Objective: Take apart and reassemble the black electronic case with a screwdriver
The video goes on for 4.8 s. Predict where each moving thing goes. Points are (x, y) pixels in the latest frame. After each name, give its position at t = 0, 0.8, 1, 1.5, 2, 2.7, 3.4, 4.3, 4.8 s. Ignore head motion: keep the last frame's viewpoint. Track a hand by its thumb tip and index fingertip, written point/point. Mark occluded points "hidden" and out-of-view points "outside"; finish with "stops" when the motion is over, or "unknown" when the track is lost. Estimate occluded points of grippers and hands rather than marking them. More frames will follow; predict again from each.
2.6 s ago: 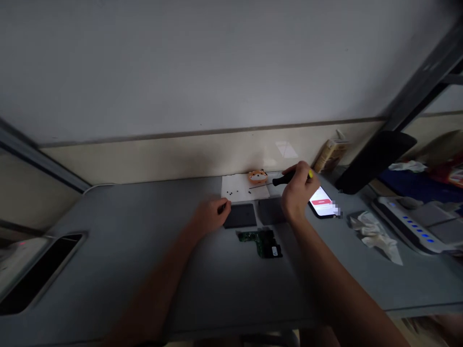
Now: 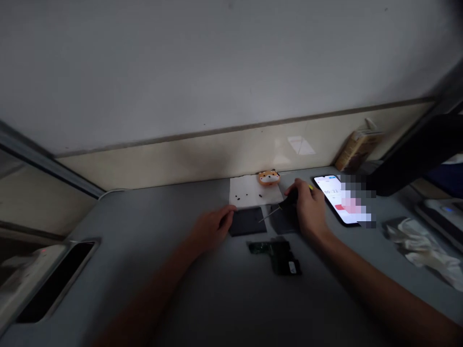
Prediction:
black and yellow screwdriver: (284, 203) (286, 202) (285, 204) (309, 191) (321, 273) (279, 215) (310, 201) (284, 192) (284, 192)
green circuit board: (279, 255) (279, 255) (279, 255) (279, 255) (278, 255) (248, 217) (257, 221) stops
left hand: (230, 213)/(236, 213) (232, 215)/(237, 213) (233, 214)/(238, 214) (232, 214)/(239, 208) (221, 215)/(225, 214) (228, 223)/(231, 214) (249, 225)/(254, 206) (254, 233)/(257, 208) (257, 233)/(259, 210)
right hand: (295, 177)/(291, 195) (292, 176)/(291, 197) (293, 174)/(291, 195) (322, 156)/(314, 182) (288, 283)/(281, 265) (254, 229)/(251, 218) (347, 172)/(305, 183) (287, 176)/(285, 191) (287, 176)/(285, 192)

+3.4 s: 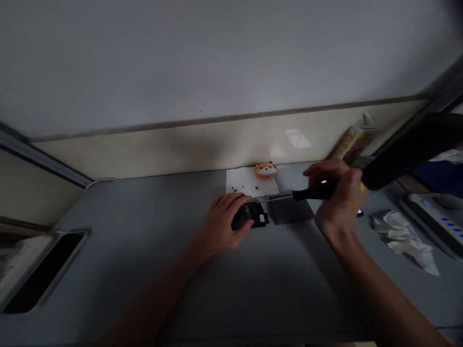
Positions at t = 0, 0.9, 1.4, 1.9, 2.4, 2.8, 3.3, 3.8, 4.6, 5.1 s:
black and yellow screwdriver: (307, 194) (280, 185) (281, 185) (282, 184) (282, 184) (287, 184) (289, 184) (289, 184) (282, 196) (283, 197)
tiny black screw: (257, 188) (257, 188) (257, 188) (257, 188) (257, 188) (257, 189) (257, 192) (257, 194) (251, 213) (251, 214)
left hand: (246, 217)/(250, 198) (250, 224)/(254, 200) (253, 224)/(255, 202) (252, 224)/(255, 203) (253, 225)/(255, 203) (253, 225)/(255, 203) (251, 225)/(256, 204) (253, 227)/(257, 207) (248, 216)/(252, 209) (249, 214)/(248, 218)
right hand: (345, 166)/(303, 176) (285, 170)/(282, 184) (284, 169)/(282, 185) (291, 167)/(285, 184) (288, 167)/(283, 183) (297, 164)/(289, 183) (303, 160)/(296, 178) (304, 160)/(294, 178) (293, 167)/(288, 186) (294, 170)/(288, 189)

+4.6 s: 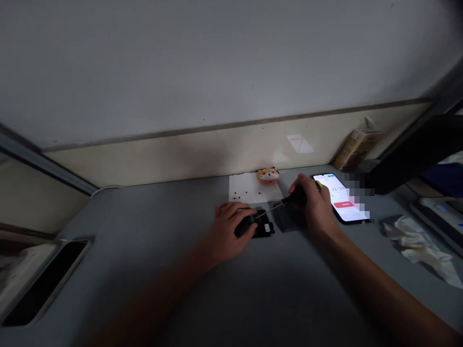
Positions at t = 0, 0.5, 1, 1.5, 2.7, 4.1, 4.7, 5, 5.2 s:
black and yellow screwdriver: (287, 201) (287, 202) (287, 204) (291, 205) (278, 203) (276, 200) (279, 196) (277, 197) (282, 196)
left hand: (252, 222)/(255, 215) (253, 220)/(252, 224) (254, 222)/(251, 226) (265, 243)/(261, 210) (259, 234)/(257, 223) stops
right hand: (297, 172)/(292, 191) (298, 175)/(292, 194) (298, 176)/(293, 197) (292, 179)/(291, 201) (268, 184)/(281, 202) (275, 173)/(278, 186) (283, 164)/(275, 182) (281, 167)/(282, 182) (278, 171)/(284, 183)

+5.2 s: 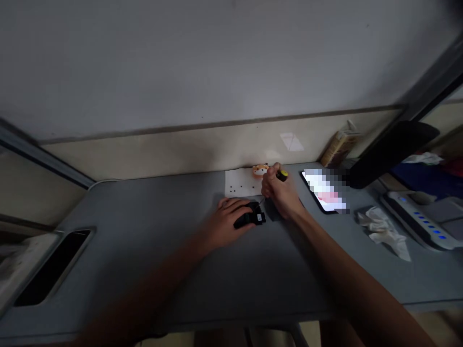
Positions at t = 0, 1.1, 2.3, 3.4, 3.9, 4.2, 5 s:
black and yellow screwdriver: (271, 188) (260, 186) (267, 188) (269, 186) (274, 172) (271, 174) (259, 182)
tiny black screw: (254, 187) (254, 187) (254, 187) (254, 187) (254, 187) (247, 189) (232, 203)
left hand: (253, 222)/(253, 214) (256, 222)/(253, 214) (253, 221)/(253, 212) (251, 222)/(253, 212) (251, 225)/(255, 213) (236, 202)/(240, 195) (235, 200)/(237, 201)
right hand: (268, 166)/(274, 177) (273, 161)/(262, 176) (268, 167)/(269, 177) (267, 167)/(267, 174) (278, 160)/(278, 167) (278, 160)/(275, 168) (269, 166)/(265, 172)

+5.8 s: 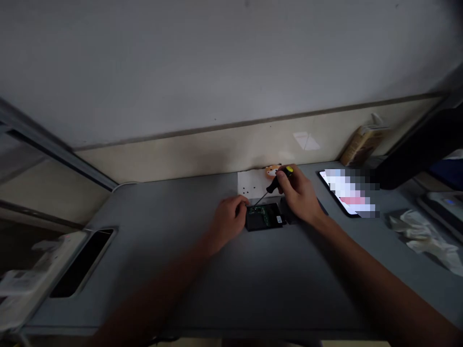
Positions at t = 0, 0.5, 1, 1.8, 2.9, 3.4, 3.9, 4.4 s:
black and yellow screwdriver: (273, 186) (269, 189) (268, 189) (268, 192) (260, 187) (264, 184) stops
right hand: (276, 171)/(274, 175) (269, 178)/(270, 178) (268, 179)/(271, 179) (262, 182)/(269, 183) (273, 158)/(262, 172) (275, 158)/(261, 169) (281, 154)/(263, 167) (281, 155)/(262, 165)

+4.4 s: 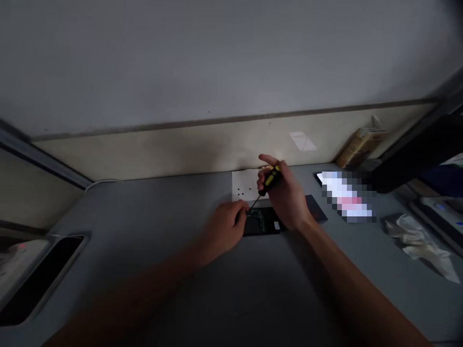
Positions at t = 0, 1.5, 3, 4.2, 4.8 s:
black and yellow screwdriver: (265, 187) (265, 187) (317, 213) (288, 215) (306, 171)
black vented case cover: (307, 210) (307, 210) (295, 214) (265, 221) (272, 222)
left hand: (241, 211)/(249, 212) (240, 211)/(249, 213) (247, 220)/(254, 203) (264, 245)/(260, 196) (265, 244)/(264, 213)
right hand: (286, 156)/(262, 166) (284, 156)/(261, 170) (302, 227)/(286, 200) (273, 238)/(256, 210) (335, 145)/(311, 159)

